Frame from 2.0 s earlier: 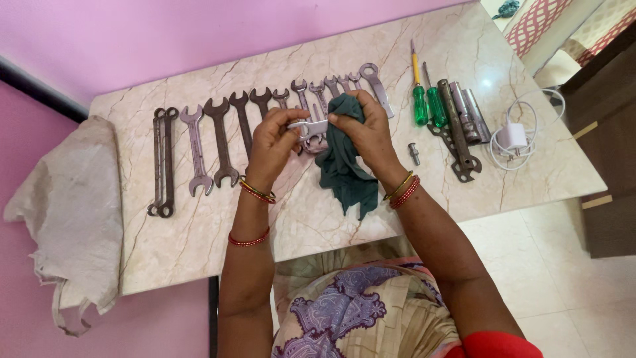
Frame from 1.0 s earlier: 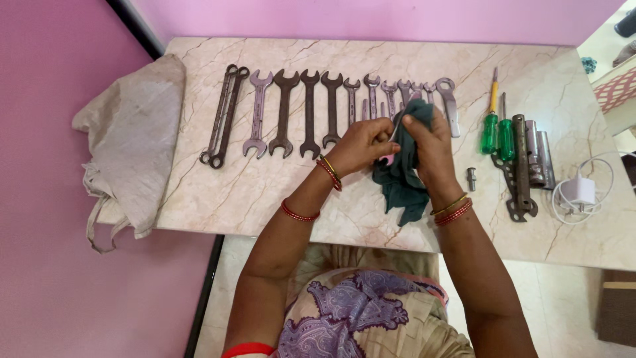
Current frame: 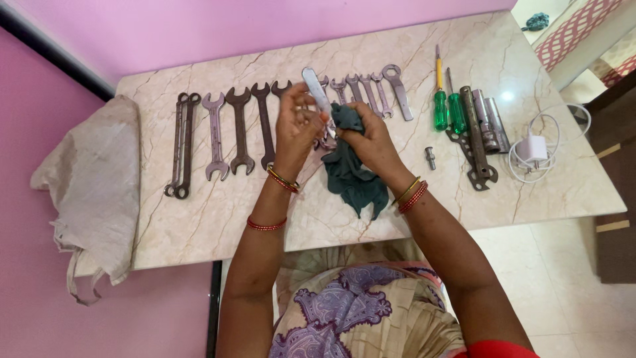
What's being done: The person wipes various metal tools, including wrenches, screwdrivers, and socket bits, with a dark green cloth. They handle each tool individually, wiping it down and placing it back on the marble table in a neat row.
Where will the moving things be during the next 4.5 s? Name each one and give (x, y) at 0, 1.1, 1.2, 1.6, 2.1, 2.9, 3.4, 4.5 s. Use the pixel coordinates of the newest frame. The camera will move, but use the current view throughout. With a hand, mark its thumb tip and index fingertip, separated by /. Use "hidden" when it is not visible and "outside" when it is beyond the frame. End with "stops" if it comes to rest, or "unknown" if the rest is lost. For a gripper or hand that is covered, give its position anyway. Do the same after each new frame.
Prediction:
dark green cloth: (353, 171) (364, 162) (361, 162) (344, 218) stops
flat silver open-end wrench with hex hole: (319, 99) (340, 117) (331, 110) (309, 100) (332, 114) (418, 80) (416, 88) (417, 86)
left hand: (324, 115)/(307, 91) (335, 126)/(330, 124) (327, 118)/(322, 118) (310, 107)/(309, 108) (332, 121)/(328, 119) (391, 188)/(390, 177) stops
right hand: (338, 131)/(338, 115) (360, 112)/(366, 93) (354, 117)/(361, 96) (325, 159)/(321, 145) (338, 131)/(336, 126) (420, 96)/(426, 92) (426, 89)/(428, 93) (423, 94)/(425, 95)

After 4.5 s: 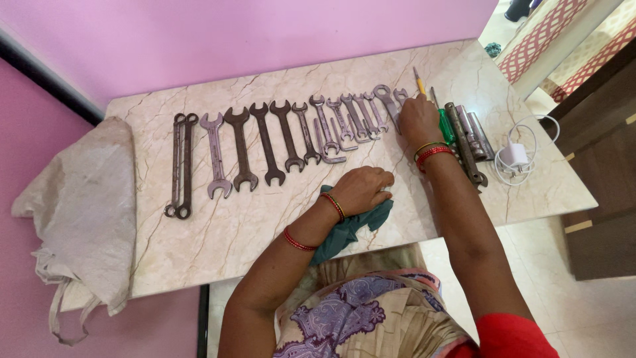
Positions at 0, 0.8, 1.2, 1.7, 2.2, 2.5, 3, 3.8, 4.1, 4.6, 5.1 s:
green screwdriver with yellow shaft: (420, 87) (420, 87) (420, 87) (420, 87) (420, 87) (420, 87) (420, 87) (420, 87) (420, 87) (420, 87) (449, 101)
shiny silver socket: (465, 120) (465, 120) (465, 120) (465, 120) hidden hidden hidden hidden hidden (464, 93) (440, 101)
left hand: (389, 196)/(385, 187) (388, 197)/(386, 187) (387, 194)/(386, 182) (385, 193)/(384, 182) (384, 194)/(383, 184) (384, 194)/(383, 183) (384, 195)/(383, 184) (383, 194)/(382, 184) (385, 194)/(384, 184) (383, 191)/(383, 177) (369, 171)/(368, 155)
right hand: (409, 110)/(410, 111) (418, 117)/(417, 117) (453, 105)/(454, 99) (489, 105)/(492, 98) (461, 112)/(459, 104) (459, 110)/(461, 101) (462, 113)/(465, 98) (454, 110)/(462, 102) (447, 108)/(462, 102) (471, 95)/(479, 65) (447, 98)/(440, 94)

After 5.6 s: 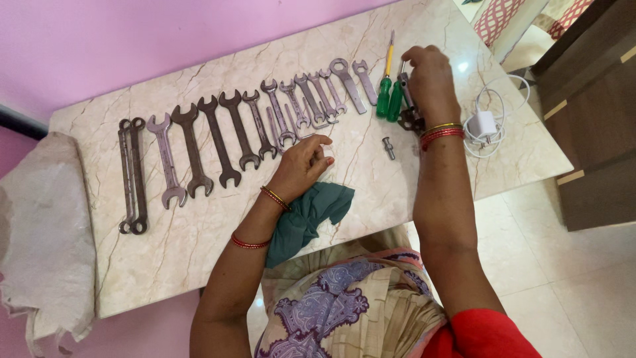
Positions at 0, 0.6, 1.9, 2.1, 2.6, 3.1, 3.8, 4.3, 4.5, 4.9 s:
dark green cloth: (309, 216) (309, 216) (309, 216) (309, 216) (309, 216) (309, 216) (291, 220) (350, 180) (346, 163) (326, 166)
short dark metal socket: hidden hidden hidden (394, 131) (320, 146) (321, 146) (301, 130) (304, 135) (315, 139) (291, 139)
short green-handled screwdriver: (397, 92) (396, 93) (396, 93) (396, 93) (396, 93) (399, 79) (405, 87) stops
left hand: (331, 160)/(329, 144) (332, 165)/(331, 151) (332, 162)/(329, 149) (324, 147)/(327, 133) (323, 143)/(328, 131) (324, 148)/(328, 135) (313, 138)/(305, 120) (316, 143)/(308, 127) (321, 149)/(317, 132) (313, 143)/(299, 126)
right hand: (422, 65)/(408, 57) (438, 46)/(436, 36) (455, 128)/(444, 101) (398, 138)/(392, 104) (330, 135)/(328, 104) (372, 103)/(375, 98) (313, 209)/(313, 195) (378, 140)/(374, 148) (365, 126)/(363, 133) (302, 142)/(309, 126)

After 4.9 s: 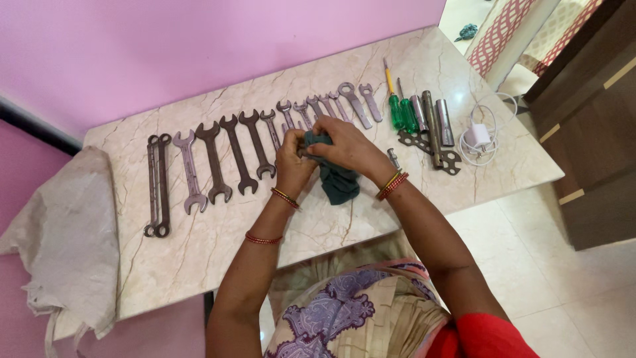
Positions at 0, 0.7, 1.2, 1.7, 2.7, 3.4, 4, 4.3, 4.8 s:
dark green cloth: (335, 173) (330, 169) (324, 166) (329, 163) (324, 167) (321, 171) (314, 164) stops
short dark metal socket: (303, 149) (301, 140) (300, 134) (294, 137) (300, 137) (295, 142) (299, 133) (298, 137) (296, 139)
left hand: (322, 153)/(310, 137) (303, 138)/(305, 133) (310, 144)/(295, 118) (301, 140)/(277, 113) (304, 142)/(294, 131) (303, 148)/(294, 142) (223, 166)/(205, 155) (164, 249)/(143, 243) (170, 245)/(149, 235)
right hand: (314, 149)/(320, 136) (316, 145)/(314, 134) (322, 129)/(314, 123) (328, 124)/(322, 120) (310, 131)/(309, 129) (305, 138)/(303, 133) (305, 128)/(305, 122) (304, 130)/(305, 123) (301, 132)/(301, 126)

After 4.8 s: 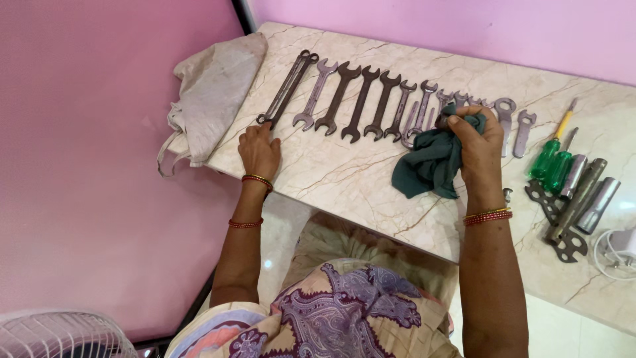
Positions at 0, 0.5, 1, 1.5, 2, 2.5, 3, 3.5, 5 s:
dark green cloth: (432, 159) (431, 161) (432, 159) (431, 158) (431, 157) (428, 164) (430, 166) (439, 158) (418, 166)
short dark metal socket: (444, 121) (441, 122) (442, 121) (441, 121) (440, 120) (433, 128) (426, 135) (425, 116) (417, 123)
left hand: (277, 141)/(269, 123) (279, 140)/(276, 127) (271, 138)/(267, 121) (260, 136)/(250, 107) (266, 129)/(255, 103) (422, 115)/(423, 121) (426, 136)/(427, 129) (413, 114)/(415, 117) (412, 109)/(417, 118)
right hand: (454, 118)/(458, 112) (451, 118)/(455, 113) (452, 117)/(456, 112) (450, 117)/(455, 111) (449, 118)/(454, 112) (435, 131)/(442, 122) (442, 131)/(449, 124) (455, 126)/(463, 118) (406, 162)/(416, 128)

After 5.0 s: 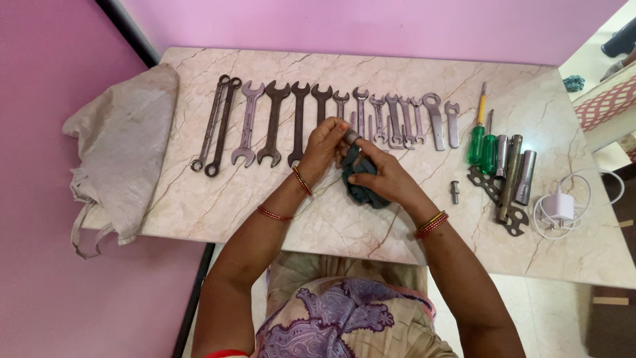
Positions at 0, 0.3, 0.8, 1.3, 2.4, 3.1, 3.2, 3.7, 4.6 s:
dark green cloth: (364, 180) (367, 175) (376, 167) (365, 176) (358, 207) (353, 217) (354, 217) (353, 215) (370, 208)
short dark metal socket: (351, 137) (363, 133) (331, 120) (354, 142) (310, 106) (307, 121) (307, 121) (307, 122) hidden
left hand: (342, 124)/(349, 131) (353, 134)/(357, 132) (335, 121)/(332, 113) (355, 149)/(355, 132) (320, 115)/(311, 99) (310, 129)/(307, 114) (309, 129)/(306, 114) (308, 129)/(306, 109) (346, 134)/(343, 113)
right hand: (352, 179)/(351, 143) (365, 152)/(363, 144) (379, 139)/(379, 123) (362, 154)/(366, 140) (342, 198)/(337, 194) (334, 212)/(328, 207) (335, 212)/(328, 206) (335, 209)/(328, 203) (349, 200)/(348, 192)

